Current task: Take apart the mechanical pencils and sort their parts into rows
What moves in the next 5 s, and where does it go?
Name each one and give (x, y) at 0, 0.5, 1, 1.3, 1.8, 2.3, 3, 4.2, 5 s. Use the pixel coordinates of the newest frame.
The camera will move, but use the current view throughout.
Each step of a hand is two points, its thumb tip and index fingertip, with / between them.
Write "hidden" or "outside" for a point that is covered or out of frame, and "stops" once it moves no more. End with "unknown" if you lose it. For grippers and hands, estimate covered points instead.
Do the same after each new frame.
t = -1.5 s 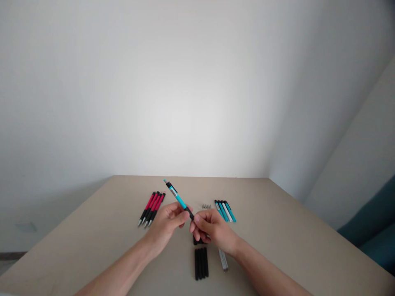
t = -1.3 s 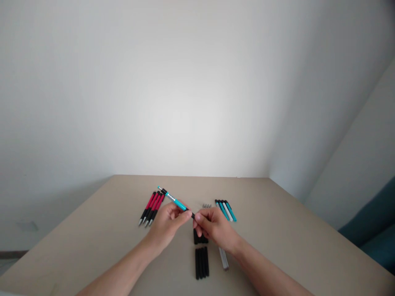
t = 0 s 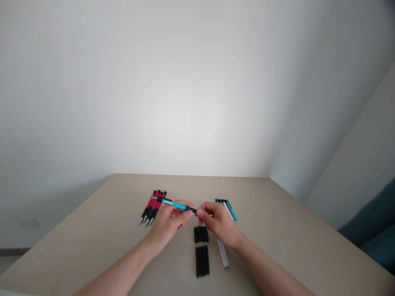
turquoise pen barrel with black clip: (171, 203) (161, 198) (164, 199) (164, 199) (164, 199) (165, 199) (176, 204) (157, 189) (187, 208)
silver cone tip: hidden (201, 207) (214, 199) (216, 201) (214, 206) stops
short black rubber grip: (191, 210) (182, 205) (184, 207) (185, 208) (186, 208) (186, 208) (194, 214) (201, 206) (193, 225)
long black inner tube: hidden hidden hidden hidden hidden hidden hidden (171, 202) (184, 236)
left hand: (193, 210)/(193, 207) (184, 199)/(180, 210) (186, 200)/(183, 206) (186, 201)/(183, 207) (187, 201)/(184, 208) (188, 202)/(185, 209) (191, 209)/(195, 211) (169, 189)/(169, 196) (195, 214)/(191, 225)
right hand: (197, 210)/(199, 222) (202, 207)/(201, 211) (217, 198)/(213, 198) (219, 201)/(213, 195) (220, 206)/(210, 194) (220, 204)/(210, 193) (196, 208)/(192, 227) (199, 208)/(198, 213) (194, 217)/(193, 225)

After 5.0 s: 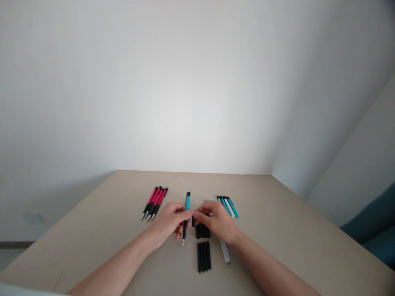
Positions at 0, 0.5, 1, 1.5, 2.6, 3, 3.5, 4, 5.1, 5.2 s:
turquoise pen barrel with black clip: (188, 203) (186, 208) (184, 210) (187, 211) (188, 210) (182, 195) (188, 193) (190, 213) (192, 215) (191, 217)
short black rubber grip: (194, 220) (191, 226) (190, 231) stops
long black inner tube: (185, 230) (183, 233) (178, 237) (181, 240) (181, 239) (193, 218) (203, 204) (199, 213) (199, 214) (198, 216)
left hand: (196, 209)/(192, 220) (195, 216)/(188, 229) (186, 222)/(185, 231) (190, 222)/(189, 231) (191, 222)/(191, 230) (193, 202)/(193, 207) (183, 194)/(176, 182) (191, 213)/(194, 215) (189, 215)/(189, 223) (188, 217)/(187, 228)
right hand: (195, 213)/(194, 220) (194, 233)/(192, 222) (202, 220)/(194, 223) (216, 222)/(209, 223) (216, 226)/(211, 228) (201, 220)/(209, 232) (204, 201)/(204, 220) (201, 211)/(206, 226) (203, 212)/(209, 223) (203, 213)/(209, 223)

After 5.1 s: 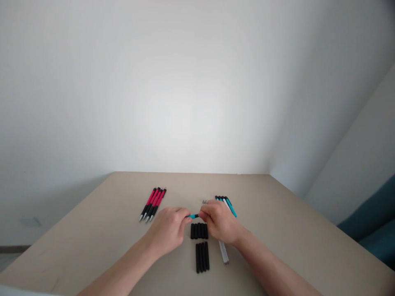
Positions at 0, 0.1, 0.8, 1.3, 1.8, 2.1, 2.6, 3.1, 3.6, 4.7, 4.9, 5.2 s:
turquoise pen barrel with black clip: (191, 216) (190, 219) (186, 219) (184, 219) (183, 218) (183, 217) (183, 217) (183, 217) (183, 218) (181, 218) (180, 217) (178, 217)
long black inner tube: (198, 215) (197, 217) (197, 215) (197, 213) (197, 211) (198, 212) (198, 212) (198, 212) (198, 211) (199, 207) (200, 206) (204, 200)
left hand: (188, 217)/(188, 224) (187, 219)/(186, 229) (194, 220)/(193, 221) (192, 217)/(196, 221) (192, 216)/(195, 221) (192, 216)/(195, 221) (192, 216)/(195, 222) (192, 216)/(194, 220) (192, 216)/(194, 221) (192, 213)/(195, 215) (192, 211)/(193, 222) (190, 210)/(187, 222)
right hand: (202, 213)/(208, 224) (202, 214)/(208, 224) (198, 210)/(201, 219) (198, 210)/(197, 212) (200, 209)/(195, 203) (200, 209)/(195, 203) (200, 208)/(194, 204) (200, 207)/(195, 205) (201, 208)/(196, 205) (204, 205)/(201, 203) (204, 204)/(201, 203) (208, 197)/(207, 199)

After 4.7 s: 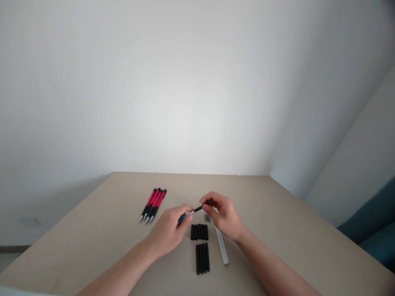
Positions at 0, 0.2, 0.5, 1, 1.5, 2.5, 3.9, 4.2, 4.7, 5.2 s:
long black inner tube: (200, 208) (200, 207) (205, 201) (200, 209) (192, 243) (189, 262) (194, 261) stops
small metal spring: hidden hidden (193, 207) (190, 203) (189, 201) (189, 201) (194, 212) (196, 209) (209, 208) (198, 217)
thin white refill: (191, 212) (190, 212) (190, 209) (187, 205) (186, 203) (187, 203) (191, 213) (191, 213) (190, 208) (190, 208)
left hand: (193, 214)/(196, 217) (193, 212)/(193, 223) (190, 211)/(188, 223) (188, 207)/(187, 220) (187, 206)/(186, 217) (188, 205)/(186, 217) (192, 214)/(187, 229) (191, 213)/(189, 229) (189, 211)/(191, 219) (189, 210)/(190, 221)
right hand: (205, 206)/(201, 204) (205, 205)/(201, 204) (208, 198)/(207, 200) (203, 207)/(202, 204) (195, 239)/(191, 243) (185, 279)/(184, 271) (196, 209)/(197, 216) (198, 209)/(197, 214) (212, 208)/(210, 212) (205, 213)/(200, 215)

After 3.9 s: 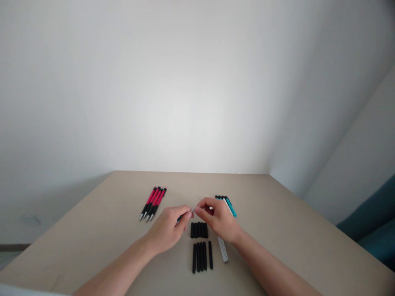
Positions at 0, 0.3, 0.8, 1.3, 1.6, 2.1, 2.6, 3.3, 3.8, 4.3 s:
small metal spring: (194, 210) (196, 208) (209, 207) (199, 215) (198, 213) (199, 213) (203, 215) stops
left hand: (192, 212)/(187, 228) (191, 212)/(190, 227) (190, 209)/(191, 218) stops
right hand: (197, 208)/(197, 214) (198, 207)/(198, 213) (212, 207)/(211, 210) (206, 211)/(200, 214) (206, 213)/(195, 213) (209, 210)/(197, 209) (212, 213)/(199, 217) (213, 215)/(202, 219) (213, 215)/(203, 220) (208, 212)/(199, 215)

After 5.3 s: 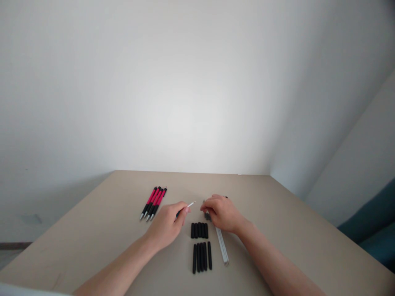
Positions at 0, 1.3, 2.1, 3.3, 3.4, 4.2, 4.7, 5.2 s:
turquoise pen barrel with black clip: (178, 215) (180, 221) (180, 217) (183, 216) (186, 218) (209, 184) (192, 204) (191, 204)
thin white refill: (189, 205) (208, 226) (236, 237) (225, 242) stops
left hand: (189, 208)/(191, 217) (194, 218)/(190, 231) (191, 213)/(189, 225) (188, 218)/(196, 199) (190, 221)/(195, 195) (186, 205)/(186, 191) (187, 206)/(192, 202) (185, 206)/(188, 200)
right hand: (210, 210)/(202, 213) (206, 227)/(201, 216) (237, 236)/(242, 240) (214, 212)/(211, 212) (205, 215)/(200, 210) (218, 188)/(219, 190) (204, 202)/(201, 203) (204, 202)/(200, 204)

